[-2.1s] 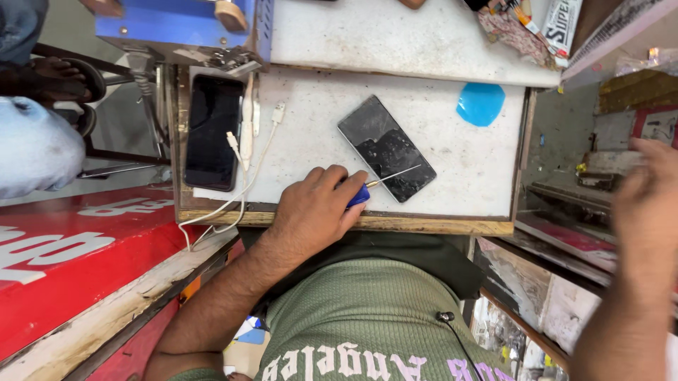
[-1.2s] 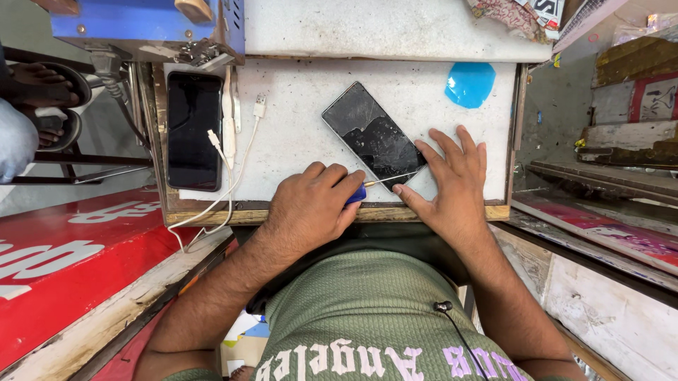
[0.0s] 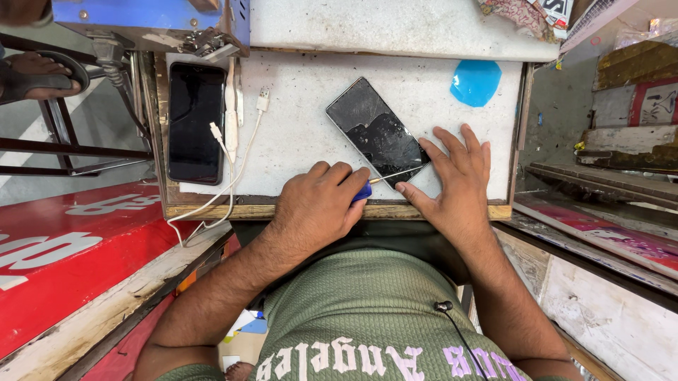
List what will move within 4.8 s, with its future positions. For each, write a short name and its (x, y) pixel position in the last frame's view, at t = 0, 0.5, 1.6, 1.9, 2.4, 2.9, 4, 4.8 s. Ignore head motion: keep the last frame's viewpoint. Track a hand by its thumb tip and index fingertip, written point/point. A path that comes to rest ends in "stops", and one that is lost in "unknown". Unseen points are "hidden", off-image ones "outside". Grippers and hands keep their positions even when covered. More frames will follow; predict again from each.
blue electric glue remover tool with metal rod: (361, 192) (364, 192) (376, 190) (371, 186) (364, 178) (356, 171) (346, 154) (346, 150)
left hand: (362, 204)/(362, 172) (366, 201)/(365, 171) (377, 204)/(371, 170) (374, 199)/(367, 167) (367, 190)/(357, 156) (360, 183)/(350, 151) (350, 168)/(338, 138) (351, 163)/(337, 133)
right hand: (397, 190)/(422, 143) (398, 189)/(422, 142) (399, 188)/(425, 143) (399, 189)/(430, 138) (400, 188)/(427, 144) (401, 188)/(427, 144) (378, 181)/(386, 137) (381, 179)/(389, 135)

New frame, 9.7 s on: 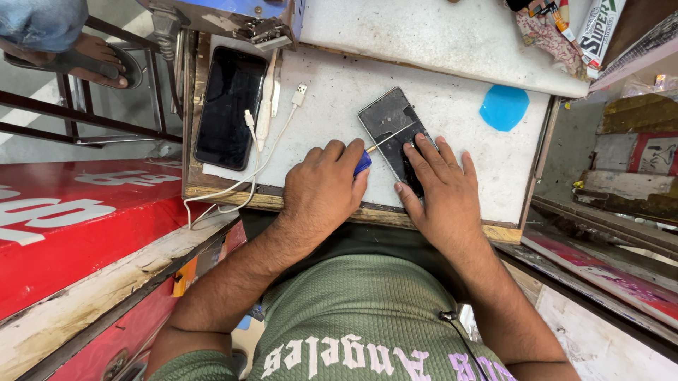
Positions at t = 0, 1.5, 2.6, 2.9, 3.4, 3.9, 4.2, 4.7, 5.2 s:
blue electric glue remover tool with metal rod: (361, 163) (359, 157) (349, 277) (328, 207) (306, 169) (298, 164) (312, 165) (332, 177) (333, 172)
left hand: (364, 176)/(356, 144) (362, 170)/(352, 139) (350, 297)/(366, 249) (334, 223)/(338, 183) (320, 179)/(311, 140) (313, 175)/(303, 136) (323, 176)/(316, 138) (341, 188)/(340, 153) (342, 184)/(340, 146)
right hand: (398, 189)/(409, 146) (400, 189)/(411, 147) (481, 273)/(498, 264) (655, 184)/(651, 195) (617, 161)/(627, 149) (391, 169)/(420, 107) (394, 175)/(415, 119) (414, 170)/(435, 126) (437, 179)/(461, 136)

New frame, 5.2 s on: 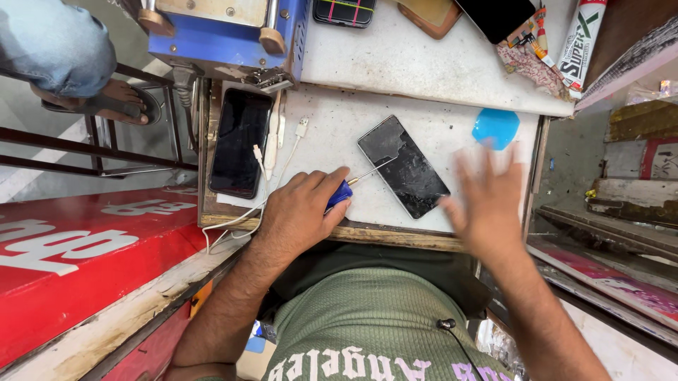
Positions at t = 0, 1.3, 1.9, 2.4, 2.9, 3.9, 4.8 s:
blue electric glue remover tool with metal rod: (339, 194) (349, 188) (348, 186) (348, 185) (349, 184) (348, 184) (332, 203)
left hand: (347, 205)/(344, 170) (354, 199)/(347, 169) (355, 197)/(347, 168) (354, 196)/(346, 167) (355, 195)/(346, 166) (355, 194)/(345, 165) (342, 213)/(334, 181)
right hand: (441, 196)/(460, 154) (394, 182)/(395, 140) stops

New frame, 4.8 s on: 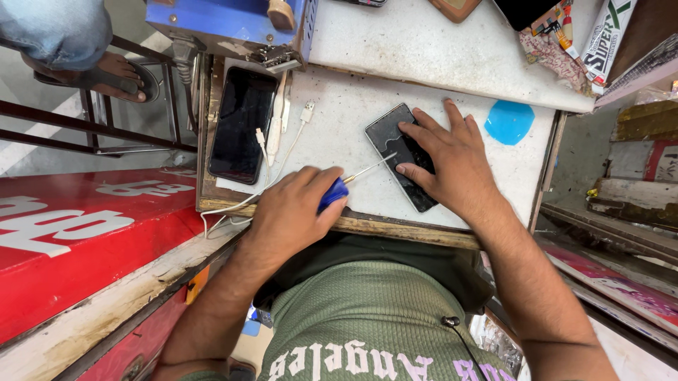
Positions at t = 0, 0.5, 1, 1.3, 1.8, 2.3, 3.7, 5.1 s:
blue electric glue remover tool with metal rod: (334, 193) (346, 260) (364, 291) (374, 285) (369, 293) (315, 181) (358, 166) (353, 168)
left hand: (344, 203)/(337, 169) (355, 279)/(364, 251) (368, 313)/(388, 278) (378, 307)/(392, 271) (367, 315)/(380, 283) (325, 190)/(319, 155) (362, 177)/(357, 146) (356, 179)/(351, 147)
right hand: (399, 174)/(406, 128) (401, 266)/(413, 252) (442, 302)/(455, 289) (426, 298)/(446, 282) (465, 300)/(486, 287) (663, 175)/(666, 153) (405, 161)/(402, 118) (405, 163)/(403, 119)

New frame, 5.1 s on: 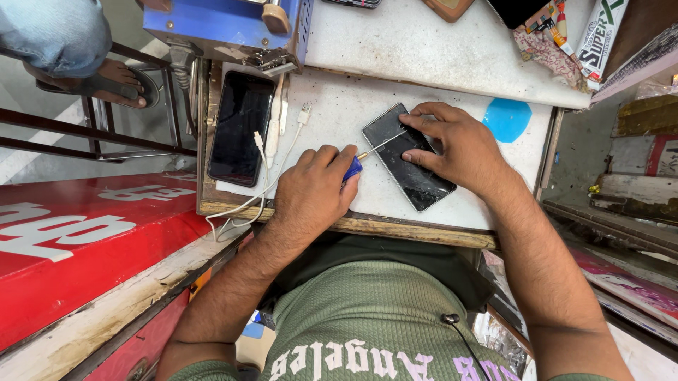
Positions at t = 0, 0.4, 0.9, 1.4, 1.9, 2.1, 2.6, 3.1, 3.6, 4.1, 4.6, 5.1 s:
blue electric glue remover tool with metal rod: (352, 168) (352, 168) (352, 168) (351, 167) (326, 216) (356, 264) (377, 276) (386, 295) (386, 301) (303, 204) (308, 157) (294, 161)
left hand: (356, 179)/(349, 148) (356, 179)/(349, 148) (356, 179)/(350, 148) (356, 177)/(348, 146) (338, 225)/(334, 186) (365, 287)/(377, 247) (379, 302)/(393, 263) (386, 324)/(403, 280) (382, 328)/(403, 285) (317, 222)/(316, 180) (317, 170)/(301, 127) (360, 203)/(358, 176)
right hand: (404, 162)/(401, 119) (403, 162)/(400, 118) (404, 160)/(401, 118) (404, 161)/(401, 119) (398, 193)/(400, 151) (404, 267)/(417, 249) (438, 277)/(448, 264) (450, 302)/(472, 289) (471, 314)/(482, 296) (613, 190)/(603, 197) (619, 184)/(629, 162) (399, 169)/(434, 114)

